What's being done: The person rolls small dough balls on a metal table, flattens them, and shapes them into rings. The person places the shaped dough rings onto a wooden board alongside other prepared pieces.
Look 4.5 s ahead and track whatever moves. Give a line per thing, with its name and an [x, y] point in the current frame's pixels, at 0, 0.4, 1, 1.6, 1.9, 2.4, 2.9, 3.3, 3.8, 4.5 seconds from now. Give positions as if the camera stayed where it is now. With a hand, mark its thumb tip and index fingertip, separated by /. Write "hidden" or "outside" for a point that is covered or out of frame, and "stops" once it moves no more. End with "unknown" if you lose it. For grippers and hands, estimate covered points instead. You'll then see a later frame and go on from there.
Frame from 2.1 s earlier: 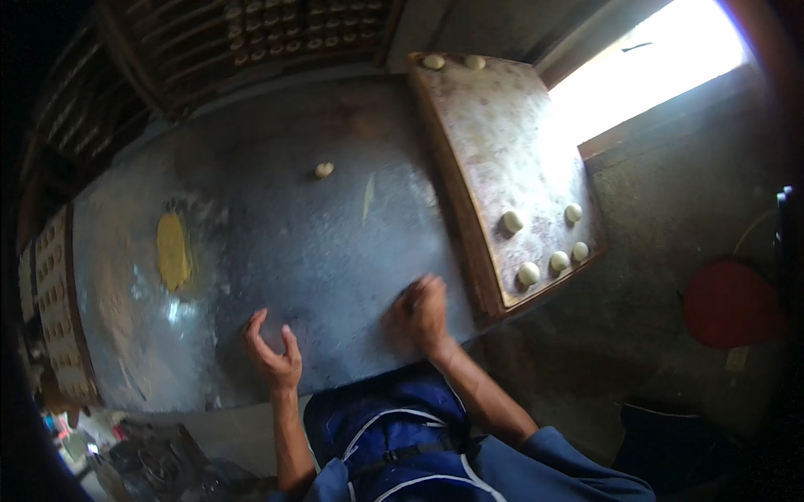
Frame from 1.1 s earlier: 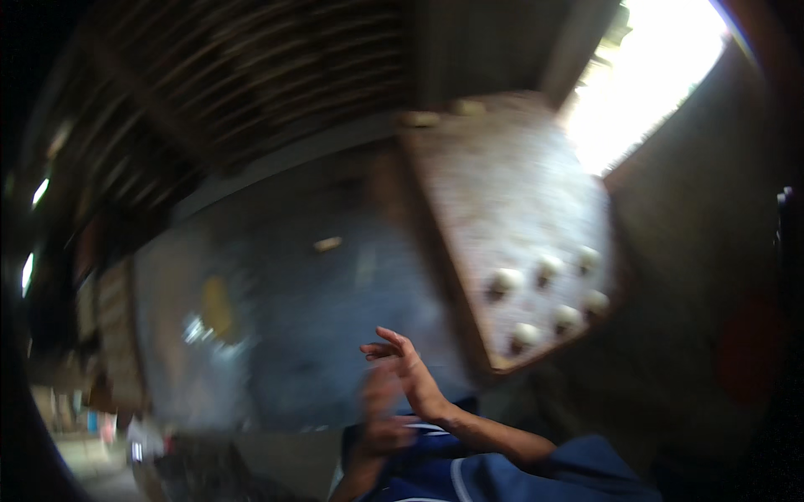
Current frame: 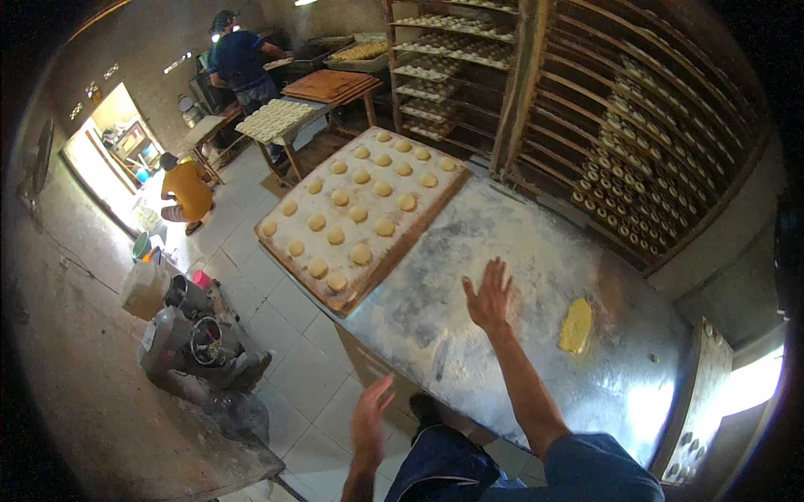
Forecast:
pale dough ball: [318, 267] [318, 267] [320, 271] [465, 292] stops
pale dough piece: [337, 281] [337, 281] [336, 286] [498, 315] [478, 311] [467, 318] [448, 305] [419, 309] [372, 303] [335, 284]
left hand: [380, 398]/[389, 378] [416, 268]/[418, 253] [327, 280]/[317, 273] [472, 299]/[472, 288] [475, 318]/[475, 312] [461, 324]/[464, 306] [430, 286]/[435, 300] [421, 297]/[416, 304] [375, 291]/[374, 297] [338, 277]/[335, 272]
right hand: [466, 278]/[493, 260] [428, 259]/[411, 262] [331, 298]/[343, 287] [495, 319]/[506, 312] [478, 318]/[498, 317] [488, 315]/[477, 303] [458, 300]/[463, 294] [430, 303]/[425, 317] [383, 299]/[380, 313] [362, 287]/[376, 270]

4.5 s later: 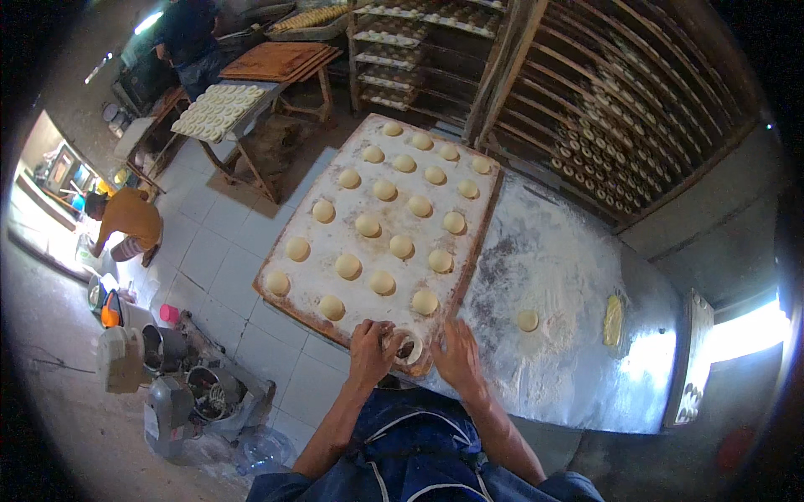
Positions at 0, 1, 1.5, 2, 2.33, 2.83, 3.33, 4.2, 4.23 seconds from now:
pale dough ball: [383, 284] [536, 345] hidden hidden hidden [530, 346] stops
pale dough piece: [425, 301] [551, 348] [562, 354] [546, 350] [532, 352] [491, 347] [454, 345] [425, 308] [425, 308]
left hand: [397, 333]/[389, 325] [538, 350]/[533, 334] [554, 359]/[554, 343] [533, 334]/[530, 336] [516, 332]/[517, 343] [486, 328]/[484, 337] [449, 326]/[448, 330] [397, 264]/[392, 249] [392, 255]/[387, 240]
right hand: [431, 339]/[441, 315] [546, 353]/[556, 345] [568, 354]/[559, 339] [562, 336]/[538, 353] [559, 338]/[527, 346] [513, 335]/[484, 342] [466, 342]/[454, 347] [432, 276]/[437, 260] [428, 278]/[434, 264]

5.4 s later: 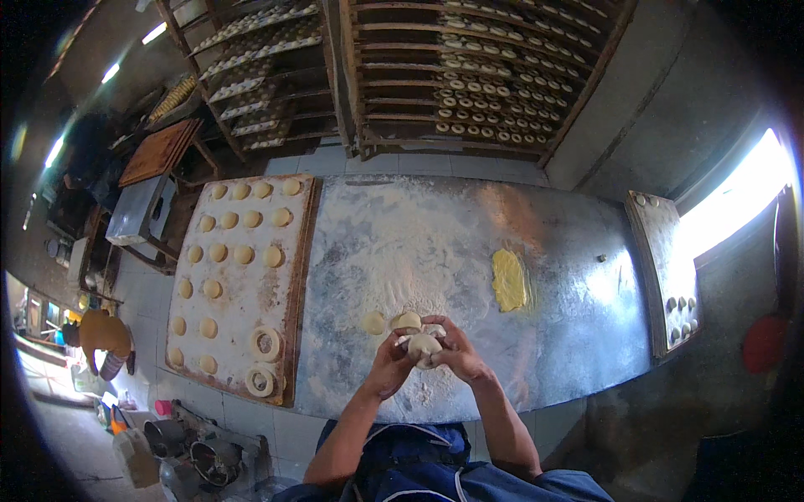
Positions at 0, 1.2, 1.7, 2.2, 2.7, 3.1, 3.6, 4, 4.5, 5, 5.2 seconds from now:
pale dough piece: [425, 349] [334, 352] [294, 340] [274, 298] stops
pale dough piece: [207, 364] [207, 364] [207, 364] [207, 364] [210, 368] [355, 351] [389, 341] hidden hidden hidden hidden
pale dough piece: [207, 328] [207, 328] [207, 328] [207, 328] [206, 325] [393, 344] [429, 350] [420, 344] [412, 339] [401, 338] [398, 340]
left hand: [419, 348]/[418, 335] [348, 343]/[337, 349] [294, 328]/[292, 330] [275, 292]/[268, 287] [226, 370]/[216, 364] [358, 352]/[353, 340] [430, 352]/[429, 342] [422, 346]/[420, 335] [418, 342]/[414, 330] [408, 343]/[401, 328] [407, 351]/[398, 327]
right hand: [429, 348]/[425, 328] [337, 337]/[345, 354] [295, 326]/[297, 338] [288, 303]/[295, 282] [214, 333]/[219, 323] [406, 347]/[416, 332] [432, 354]/[446, 344] [424, 349]/[438, 328] [420, 343]/[432, 325] [407, 345]/[418, 324] [405, 348]/[415, 329]

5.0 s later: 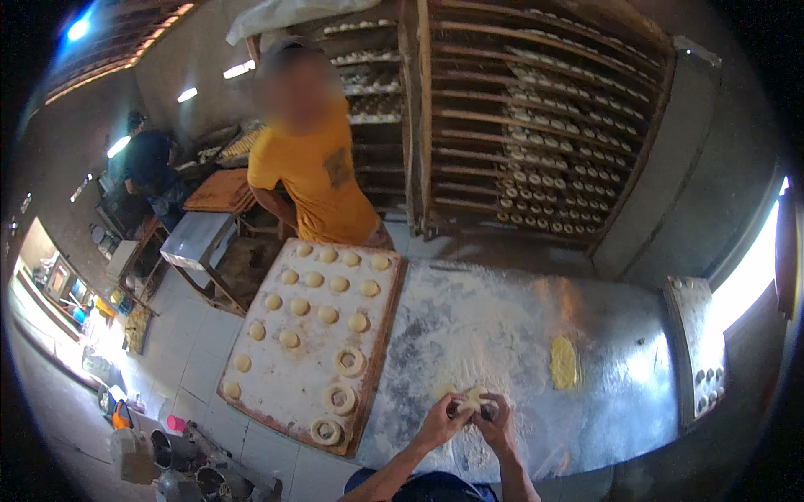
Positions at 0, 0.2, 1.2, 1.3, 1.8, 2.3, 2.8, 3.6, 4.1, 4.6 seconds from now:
pale dough piece: [469, 407] [465, 408] [466, 409] [465, 409] [463, 410] [474, 401] [371, 436] [190, 481] [187, 497] [179, 488]
left hand: [472, 412]/[465, 399] [468, 419]/[461, 398] [470, 420]/[463, 398] [469, 420]/[462, 398] [469, 426]/[462, 398] [486, 418]/[475, 385] [381, 435]/[382, 422] [197, 481]/[196, 476] [191, 492]/[197, 498] [182, 482]/[189, 492]
right hand: [471, 413]/[482, 397] [467, 416]/[478, 401] [469, 419]/[479, 403] [467, 419]/[476, 403] [467, 421]/[475, 405] [474, 417]/[480, 402] [376, 437]/[380, 418] [202, 480]/[194, 470] [194, 492]/[191, 494] [183, 484]/[182, 485]

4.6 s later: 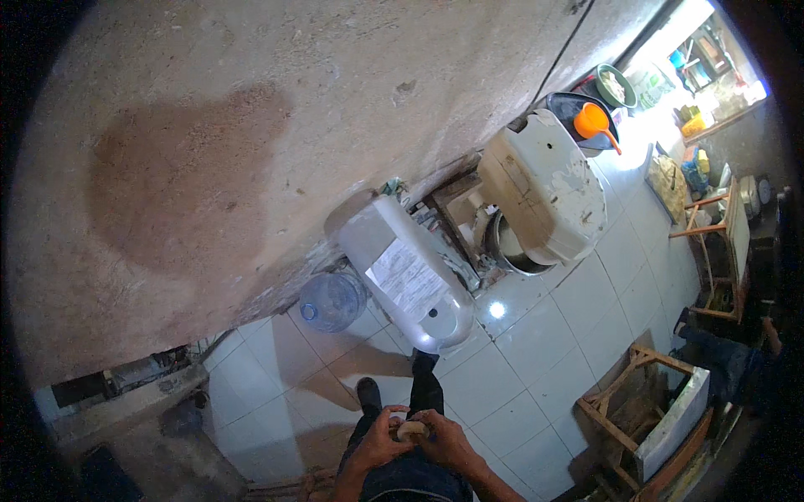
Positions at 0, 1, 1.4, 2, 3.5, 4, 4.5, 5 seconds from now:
pale dough piece: [411, 430] [414, 433] [425, 428] outside outside outside outside outside
left hand: [419, 443]/[407, 410] [419, 442]/[402, 408] [426, 436]/[421, 405] outside outside outside outside outside
right hand: [416, 437]/[419, 419] [418, 440]/[419, 421] [428, 439]/[440, 421] outside outside outside outside outside

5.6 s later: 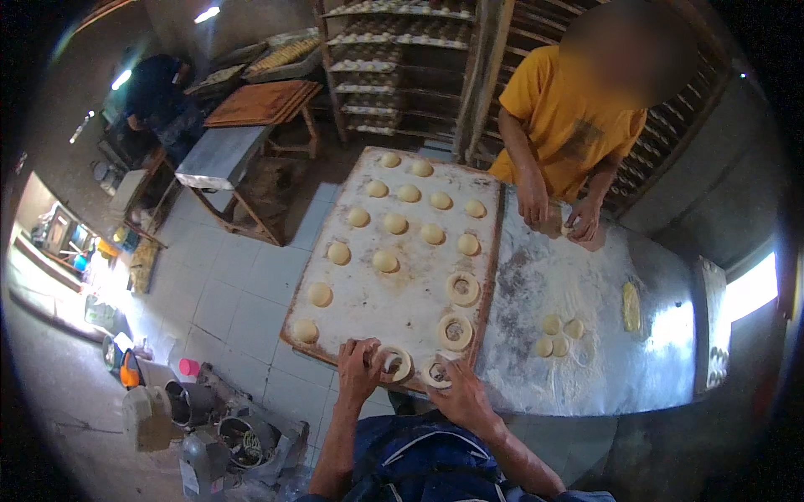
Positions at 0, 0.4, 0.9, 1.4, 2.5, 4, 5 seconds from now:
pale dough piece: [560, 348] [560, 346] [548, 351] [581, 348] [522, 355] [410, 325] [417, 328]
pale dough ball: [386, 261] [386, 261] [386, 261] [386, 261] [386, 261] [386, 261] [569, 366]
pale dough ball: [305, 331] [305, 331] [305, 331] [305, 331] [305, 331] [305, 331] [545, 356]
left hand: [379, 350]/[372, 344] [392, 353]/[381, 339] [531, 354]/[525, 350] [558, 351]/[553, 338] [495, 340]/[501, 350] [384, 317]/[379, 311] [539, 358]/[535, 346]
right hand: [430, 387]/[440, 357] [547, 348]/[555, 337] [538, 361]/[545, 350] [579, 358]/[567, 334] [523, 341]/[510, 359] [394, 267]/[399, 253] [568, 369]/[576, 361]

